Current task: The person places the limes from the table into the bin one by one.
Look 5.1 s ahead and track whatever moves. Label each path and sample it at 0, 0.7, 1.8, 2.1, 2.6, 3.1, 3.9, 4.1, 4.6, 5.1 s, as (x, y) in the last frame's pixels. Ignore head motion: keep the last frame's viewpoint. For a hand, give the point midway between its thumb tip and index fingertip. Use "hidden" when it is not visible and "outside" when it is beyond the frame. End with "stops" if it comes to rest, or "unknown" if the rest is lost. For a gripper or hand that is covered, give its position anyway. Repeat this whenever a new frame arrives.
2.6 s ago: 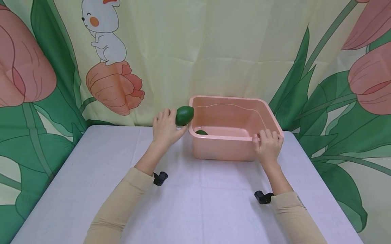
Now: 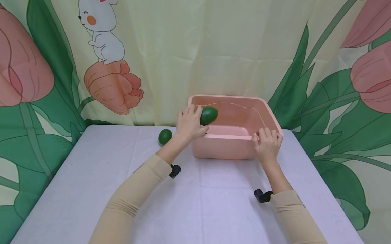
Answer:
green lime: (208, 115) (214, 117) (216, 130) (241, 132) stops
left hand: (207, 117) (213, 119) (216, 120) (215, 120) (212, 120) (206, 118) (195, 116) (192, 117) (186, 116) (180, 118)

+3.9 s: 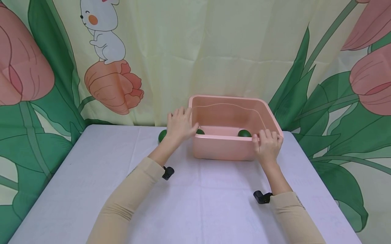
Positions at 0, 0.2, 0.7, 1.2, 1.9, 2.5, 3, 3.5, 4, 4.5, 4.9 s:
left hand: (196, 116) (193, 117) (187, 116) (181, 118) (172, 124) (168, 130) (167, 134) (166, 137) stops

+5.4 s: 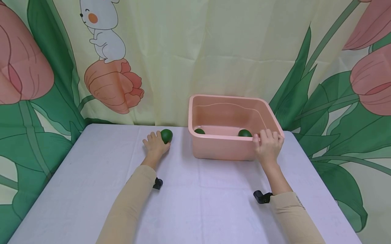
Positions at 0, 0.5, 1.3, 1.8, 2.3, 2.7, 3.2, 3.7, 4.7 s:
green lime: (166, 136) (166, 136) (165, 136) (164, 133) (167, 129) (167, 127) (168, 123) (172, 119) (184, 111)
left hand: (165, 139) (165, 140) (165, 139) (165, 136) (167, 133) (167, 130) (168, 127) (171, 122) (183, 113)

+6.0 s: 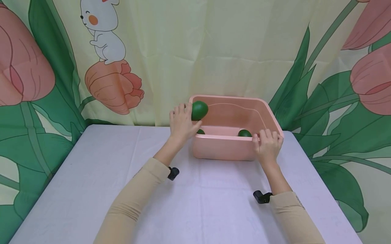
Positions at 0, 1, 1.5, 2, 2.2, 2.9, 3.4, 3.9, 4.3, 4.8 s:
green lime: (199, 110) (211, 112) (217, 114) (222, 115) (224, 116) (228, 118) (229, 120) hidden hidden hidden
left hand: (197, 112) (211, 114) (217, 116) (222, 117) (224, 117) (229, 118) (229, 120) (229, 120) (227, 118) (220, 118)

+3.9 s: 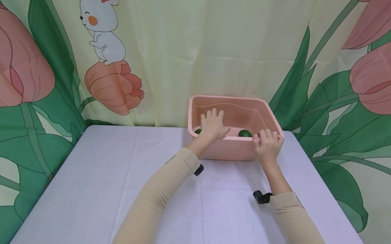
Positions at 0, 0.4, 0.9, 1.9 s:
left hand: (228, 120) (227, 118) (220, 119) (191, 128)

